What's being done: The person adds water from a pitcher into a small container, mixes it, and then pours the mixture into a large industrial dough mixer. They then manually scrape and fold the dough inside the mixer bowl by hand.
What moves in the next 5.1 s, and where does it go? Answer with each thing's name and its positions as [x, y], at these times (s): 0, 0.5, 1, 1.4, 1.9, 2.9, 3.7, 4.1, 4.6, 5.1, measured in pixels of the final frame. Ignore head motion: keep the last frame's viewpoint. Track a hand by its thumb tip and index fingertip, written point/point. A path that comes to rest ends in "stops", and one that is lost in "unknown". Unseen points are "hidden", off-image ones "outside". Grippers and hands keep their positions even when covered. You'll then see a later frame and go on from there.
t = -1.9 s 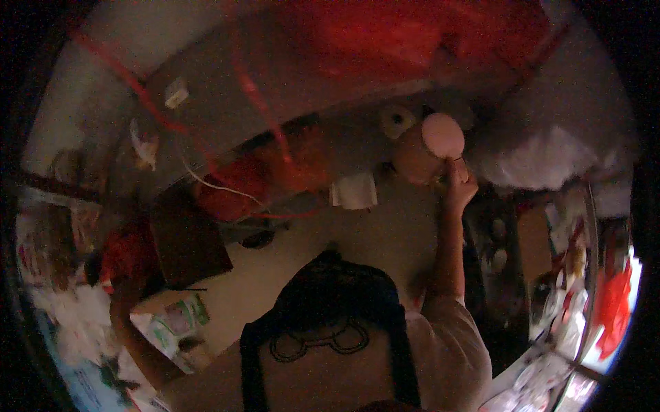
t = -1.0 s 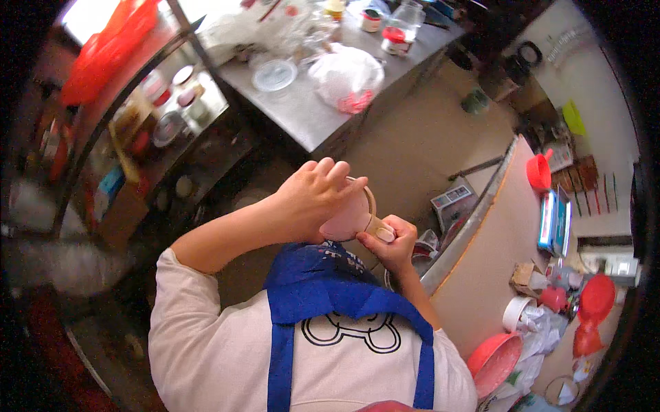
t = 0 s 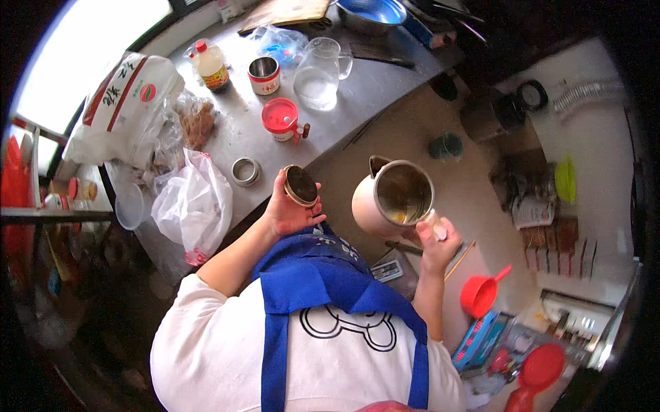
pink electric kettle: [392, 198] [395, 60] [374, 37] [371, 32] [375, 32] [369, 28] [367, 27] [365, 25] [363, 24] [361, 20]
pink kettle lid: [300, 185] [331, 128] [328, 119] stops
steel pitcher lid with strainer: [245, 171] [245, 171] [245, 171] [245, 171] [245, 169] [274, 109] [269, 117] [261, 119] [252, 121] [248, 132]
left hand: [281, 170]/[322, 184] [317, 121]/[345, 129] [254, 181]/[250, 184] [266, 176]/[224, 180] [260, 170]/[216, 182] [258, 131]/[266, 99] [250, 141]/[266, 108] [242, 139]/[247, 108] [234, 144]/[246, 115] [240, 152]/[242, 134]
right hand: [421, 221]/[431, 230] [419, 58]/[430, 60] [384, 29]/[394, 25] [378, 19]/[389, 15] [376, 21]/[392, 13] [364, 18]/[381, 7] [361, 18]/[377, 4] [358, 17]/[372, 3] [354, 19]/[364, 4] [346, 18]/[353, 2]

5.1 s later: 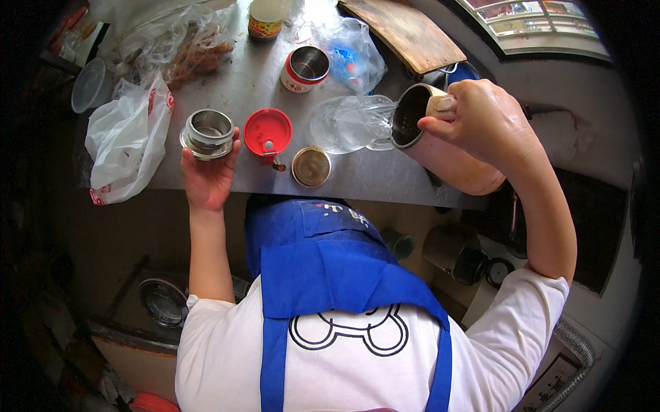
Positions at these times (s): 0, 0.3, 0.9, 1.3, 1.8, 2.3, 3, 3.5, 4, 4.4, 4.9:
pink electric kettle: [444, 144] [445, 145] [441, 155] [446, 156] [442, 205] [441, 206] [435, 185] [421, 234] [392, 327] [395, 351] [389, 383]
steel pitcher lid with strainer: [208, 134] [219, 136] [295, 107] [379, 107] [396, 117] [386, 116] [406, 84] [406, 84] hidden hidden hidden
left hand: [182, 150]/[210, 121] [205, 151]/[214, 123] [297, 139]/[275, 72] [358, 133]/[386, 69] [360, 126]/[411, 101] [355, 137]/[408, 115] [368, 167]/[399, 145] [353, 190]/[374, 188] [389, 252]/[390, 245] [400, 236]/[400, 228] [416, 336]/[417, 333]
right hand: [433, 125]/[463, 116] [427, 122]/[454, 112] [425, 120]/[443, 114] [455, 156]/[469, 157] [445, 219]/[449, 223] [443, 220]/[447, 225] [437, 209]/[438, 211] [410, 249]/[411, 259] [385, 333]/[377, 337] [390, 358]/[382, 358] [388, 386]/[383, 386]

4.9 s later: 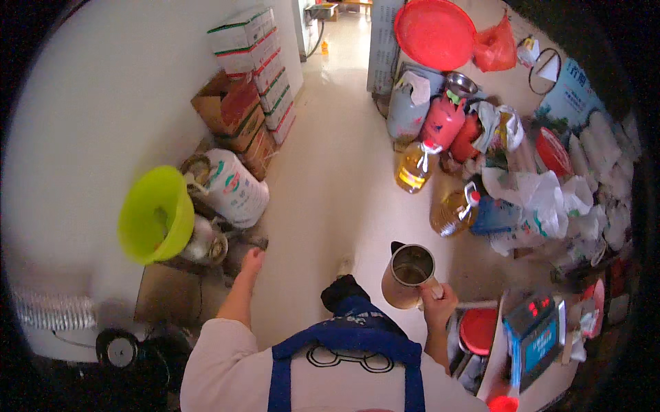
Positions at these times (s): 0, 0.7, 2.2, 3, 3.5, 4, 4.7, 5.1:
pink electric kettle: [408, 275] [328, 73] [327, 4] outside stops
left hand: [264, 256]/[260, 257] [271, 195]/[267, 198] [324, 3]/[325, 5] outside stops
right hand: [422, 285]/[431, 290] [339, 72]/[346, 75] [347, 9]/[349, 8] outside outside outside [354, 26]/[356, 28] [354, 28]/[356, 30]

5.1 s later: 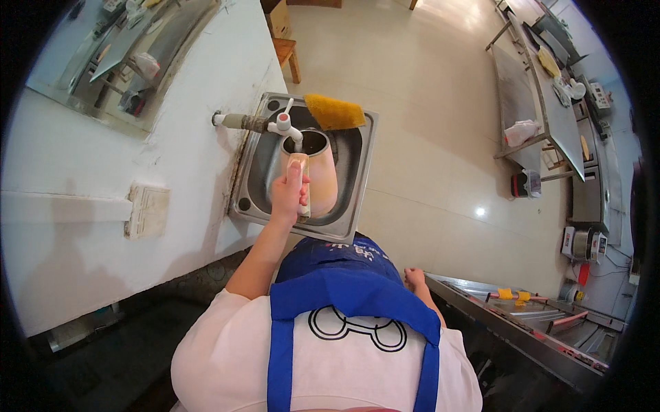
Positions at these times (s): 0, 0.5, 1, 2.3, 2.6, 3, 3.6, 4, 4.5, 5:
left hand: [295, 163]/[306, 183] [296, 162]/[308, 181] [297, 162]/[308, 182] [298, 162]/[311, 177] [299, 164]/[311, 176] [299, 171]/[303, 183] [301, 182]/[305, 192] [305, 185]/[307, 194] stops
right hand: [405, 270]/[406, 274] [401, 254]/[402, 255] [401, 263]/[400, 266] [396, 261]/[395, 264] [394, 262]/[393, 265] [395, 259]/[395, 261] [407, 236]/[408, 236] [375, 153]/[376, 141] [297, 123]/[293, 112] [295, 121]/[302, 113]

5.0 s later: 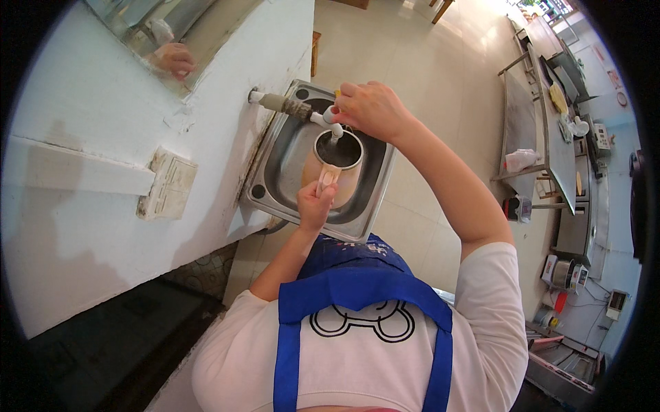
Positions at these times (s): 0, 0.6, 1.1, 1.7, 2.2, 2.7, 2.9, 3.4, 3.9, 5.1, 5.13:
pink electric kettle: [333, 169] [332, 172] [334, 179] [420, 311] outside outside outside outside outside stops
left hand: [333, 185]/[331, 197] [332, 184]/[331, 196] [331, 197]/[325, 207] [371, 335]/[370, 326] outside outside outside outside outside outside outside
right hand: [337, 116]/[344, 109] [329, 119]/[349, 117] [350, 127]/[365, 119] [397, 351]/[404, 351] outside outside/[263, 411] [260, 399]/[255, 393] outside outside outside outside

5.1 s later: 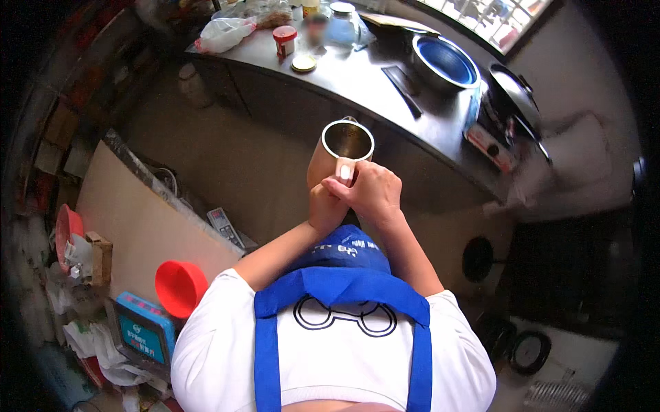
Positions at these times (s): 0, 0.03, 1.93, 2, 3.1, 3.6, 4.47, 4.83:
pink electric kettle: [339, 154] [339, 143] [362, 68] [362, 68] [367, 64] [337, 56] [163, 61] [133, 57]
pink kettle lid: [303, 64] [303, 64] [371, 31] [371, 32] [374, 35] [338, 30] [151, 47] [127, 51]
left hand: [352, 192]/[346, 189] [354, 177]/[348, 174] [353, 63]/[374, 52] [355, 65]/[376, 51] [362, 56]/[379, 45] [328, 49]/[342, 31] [160, 66]/[145, 56] [147, 145]/[144, 150]
right hand: [332, 183]/[358, 184] [336, 167]/[360, 168] [366, 83]/[374, 79] [367, 82]/[374, 78] [364, 75]/[371, 77] [344, 68]/[351, 68] [175, 53]/[179, 53] [142, 47]/[144, 48]

